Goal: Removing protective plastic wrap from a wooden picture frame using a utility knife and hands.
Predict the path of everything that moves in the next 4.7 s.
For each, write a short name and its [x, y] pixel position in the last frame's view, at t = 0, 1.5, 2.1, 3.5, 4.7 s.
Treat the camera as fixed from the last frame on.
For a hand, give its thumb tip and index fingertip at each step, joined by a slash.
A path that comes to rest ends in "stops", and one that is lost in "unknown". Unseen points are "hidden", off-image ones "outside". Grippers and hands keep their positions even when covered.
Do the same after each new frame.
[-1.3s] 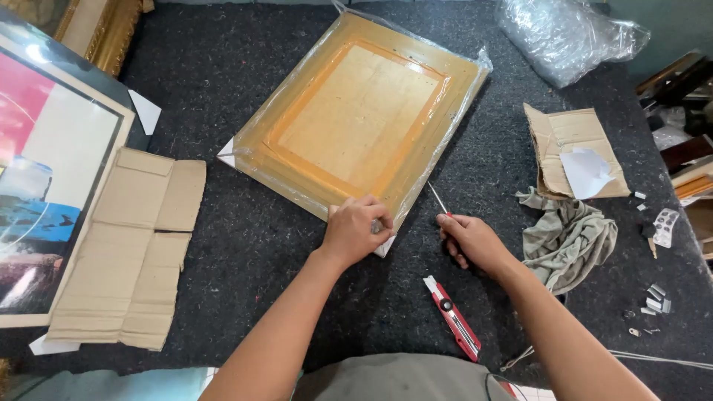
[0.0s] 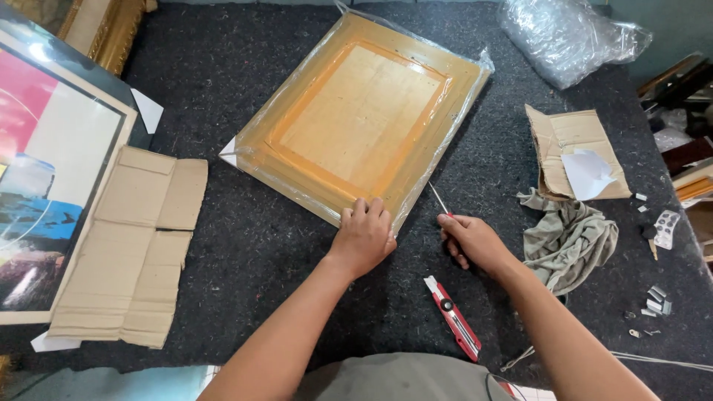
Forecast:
screwdriver with red and clear handle: [450, 216] [450, 215] [451, 216] [491, 214] hidden
left hand: [388, 237]/[379, 230] [388, 230]/[388, 229] [392, 226]/[383, 226] [609, 121]/[606, 131] [613, 109]/[615, 110]
right hand: [440, 218]/[441, 238] [440, 218]/[442, 238] [440, 219]/[442, 238] [478, 213]/[495, 229] [479, 217]/[469, 213]

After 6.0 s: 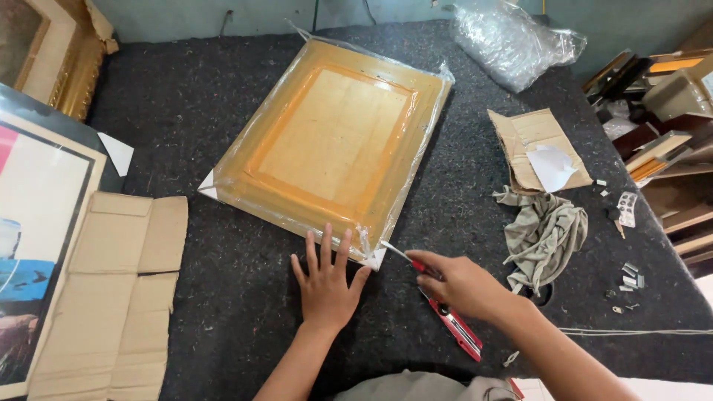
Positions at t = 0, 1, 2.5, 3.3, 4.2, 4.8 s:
screwdriver with red and clear handle: [420, 266] [419, 276] [413, 276] [413, 274] [409, 273] [402, 275]
right hand: [421, 282]/[410, 256] [424, 287]/[408, 263] [414, 291]/[400, 264] [414, 289]/[401, 263] [422, 293]/[403, 265] [393, 277]/[385, 280]

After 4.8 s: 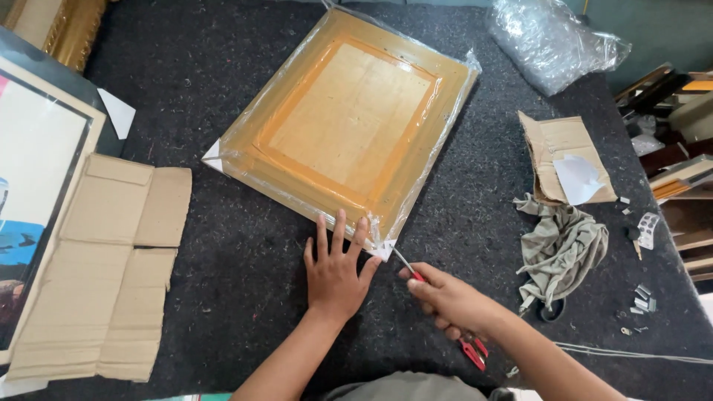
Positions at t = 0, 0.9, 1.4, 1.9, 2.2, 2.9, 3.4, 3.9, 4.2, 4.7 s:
screwdriver with red and clear handle: [418, 277] [447, 229] [454, 234] [462, 238] stops
right hand: [409, 279]/[398, 279] [415, 243]/[409, 229] [394, 247]/[400, 244] [395, 248]/[403, 243] [391, 232]/[399, 232] [399, 246]/[398, 239] [390, 242]/[401, 239] [391, 239]/[403, 237] [410, 220]/[417, 222] [398, 239]/[392, 239]

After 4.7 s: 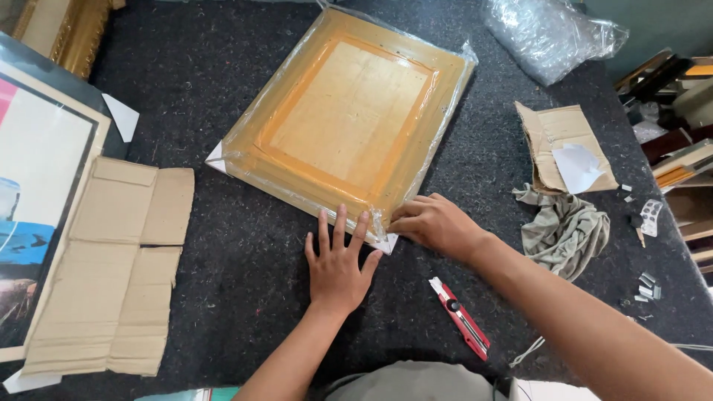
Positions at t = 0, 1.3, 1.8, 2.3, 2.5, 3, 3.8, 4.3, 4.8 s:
right hand: [397, 233]/[392, 233] [610, 143]/[605, 145] [601, 120]/[590, 120] [605, 111]/[600, 117] [573, 132]/[567, 137] [423, 238]/[422, 232] [407, 245]/[406, 237] [408, 244]/[408, 235] [402, 234]/[402, 224]

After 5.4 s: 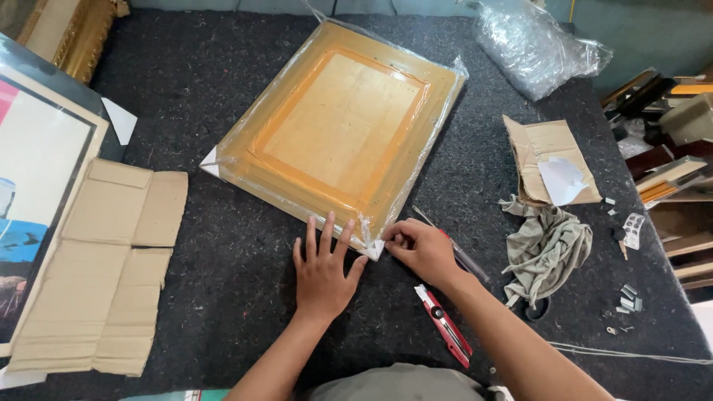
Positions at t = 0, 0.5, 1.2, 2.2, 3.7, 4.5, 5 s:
white paper corner protector: [374, 251] [374, 251] [374, 251] [374, 251] [374, 251] [379, 238] [390, 230]
left hand: [365, 257]/[352, 221] [364, 257]/[352, 220] [365, 258]/[355, 222] [366, 258]/[356, 222] [366, 258]/[357, 222] [367, 244]/[338, 232] [358, 212]/[352, 199]
right hand: [387, 247]/[385, 239] [380, 244]/[387, 240] [398, 233]/[402, 233] [389, 246]/[393, 241] [396, 238]/[398, 232] [392, 245]/[394, 218] [392, 238]/[386, 220]

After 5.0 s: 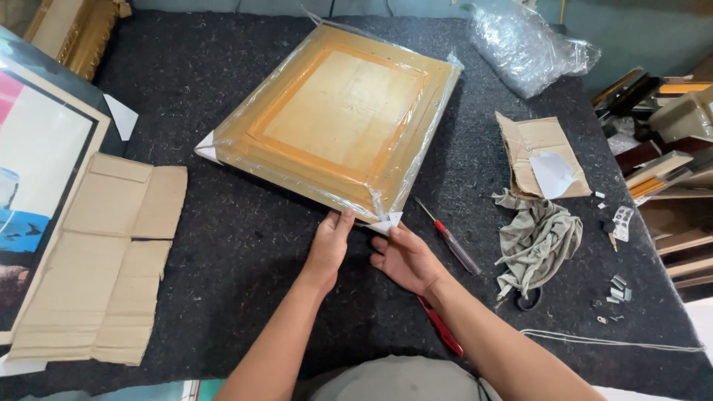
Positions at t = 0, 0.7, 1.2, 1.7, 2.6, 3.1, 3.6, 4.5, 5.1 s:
white paper corner protector: [387, 224] [391, 233] [442, 226] [415, 227] [356, 224] stops
left hand: [355, 204]/[350, 193] [354, 210]/[352, 209] [352, 213]/[354, 218] [372, 221]/[379, 240] [353, 225]/[352, 214] [355, 226]/[358, 216] stops
right hand: [388, 230]/[382, 213] [393, 210]/[394, 231] [439, 217]/[440, 225] [412, 245]/[416, 234] [413, 228]/[409, 220] [400, 222]/[404, 216] [403, 224]/[400, 217] [399, 237]/[399, 230] [400, 232]/[403, 226]

